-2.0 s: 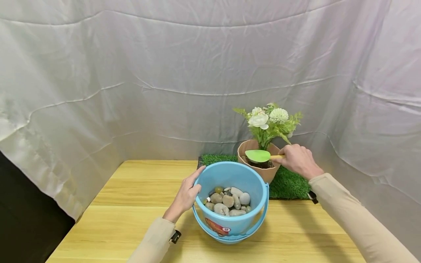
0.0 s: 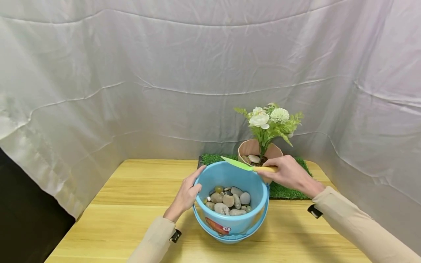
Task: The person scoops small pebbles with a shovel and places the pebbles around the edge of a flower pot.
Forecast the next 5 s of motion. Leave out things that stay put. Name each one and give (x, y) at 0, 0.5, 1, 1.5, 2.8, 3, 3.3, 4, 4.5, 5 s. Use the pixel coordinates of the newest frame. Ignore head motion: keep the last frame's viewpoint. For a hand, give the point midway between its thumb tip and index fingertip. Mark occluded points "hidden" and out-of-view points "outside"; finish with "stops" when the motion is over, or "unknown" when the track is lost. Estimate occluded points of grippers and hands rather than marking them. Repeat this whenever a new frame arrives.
green shovel with yellow handle: (251, 168) (247, 176) (250, 183) (251, 191) (247, 191) (247, 190) (247, 187) (245, 183) (245, 181) (246, 179)
flat oval gray pebble: (237, 191) (237, 191) (237, 191) (237, 191) (237, 187) (236, 185) (233, 182) (226, 177) (224, 175) (224, 173)
right hand: (261, 172) (257, 180) (260, 183) (258, 185) (253, 189) (255, 188) (256, 189) (257, 190) (259, 188) (259, 187)

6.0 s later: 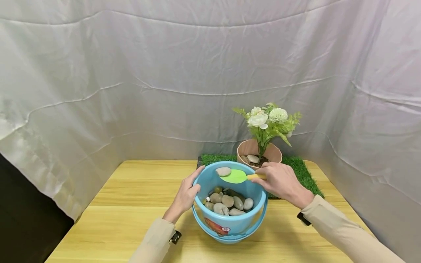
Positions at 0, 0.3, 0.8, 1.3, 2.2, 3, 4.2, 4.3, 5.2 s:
green shovel with yellow handle: (246, 177) (246, 176) (246, 176) (253, 172) (277, 164) (283, 162) (277, 162) (276, 161) (260, 164)
flat oval gray pebble: (223, 172) (224, 171) (224, 170) (231, 164) (257, 153) (270, 152) (270, 163) stops
right hand: (256, 181) (255, 180) (256, 179) (264, 176) (287, 169) (290, 164) (285, 166) (284, 166) (270, 169)

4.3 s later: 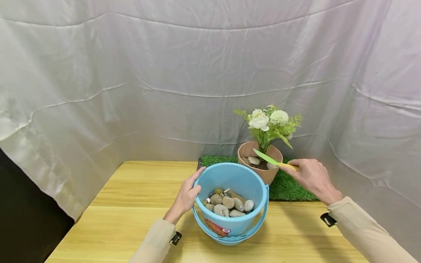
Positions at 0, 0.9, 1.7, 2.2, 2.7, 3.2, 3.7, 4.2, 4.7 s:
green shovel with yellow handle: (277, 163) (261, 166) (247, 184) (246, 196) (248, 205) (243, 202) (244, 202) (241, 188) (245, 188)
light gray pebble with dark markings: (221, 210) (221, 210) (221, 210) (221, 210) (221, 210) (218, 203) (218, 203) (214, 198) (214, 199)
right hand: (284, 168) (271, 170) (257, 188) (257, 196) (261, 200) (255, 201) (256, 199) (249, 193) (254, 190)

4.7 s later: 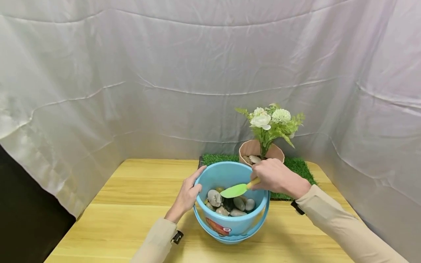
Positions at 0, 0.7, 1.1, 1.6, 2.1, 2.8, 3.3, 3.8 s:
green shovel with yellow handle: (246, 187) (241, 193) (235, 192) (235, 189) (238, 183) (242, 178) (245, 178) (251, 176)
light gray pebble with dark markings: (214, 198) (213, 198) (210, 196) (210, 191) (212, 180) (216, 175) (219, 175) (226, 172)
right hand: (255, 189) (252, 195) (245, 194) (246, 191) (246, 185) (249, 180) (253, 180) (261, 179)

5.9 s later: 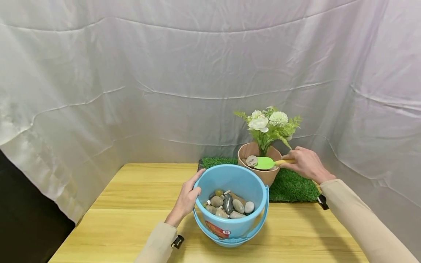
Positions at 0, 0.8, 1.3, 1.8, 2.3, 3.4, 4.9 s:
green shovel with yellow handle: (274, 163) (269, 163) (274, 162) (277, 161) (274, 160) (258, 166) (246, 197)
right hand: (282, 164) (276, 165) (280, 162) (285, 162) (285, 165) (269, 172) (255, 196)

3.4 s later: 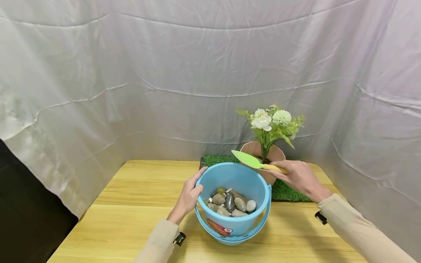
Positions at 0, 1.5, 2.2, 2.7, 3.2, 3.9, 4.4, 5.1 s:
green shovel with yellow handle: (261, 165) (248, 195) (240, 197) (240, 198) (237, 198) (236, 190) (241, 187) (246, 179)
rounded tan pebble: (218, 199) (218, 199) (218, 199) (218, 199) (218, 197) (220, 186) (222, 187) (217, 201)
right hand: (271, 170) (257, 195) (250, 197) (248, 198) (244, 196) (248, 191) (247, 187) (253, 182)

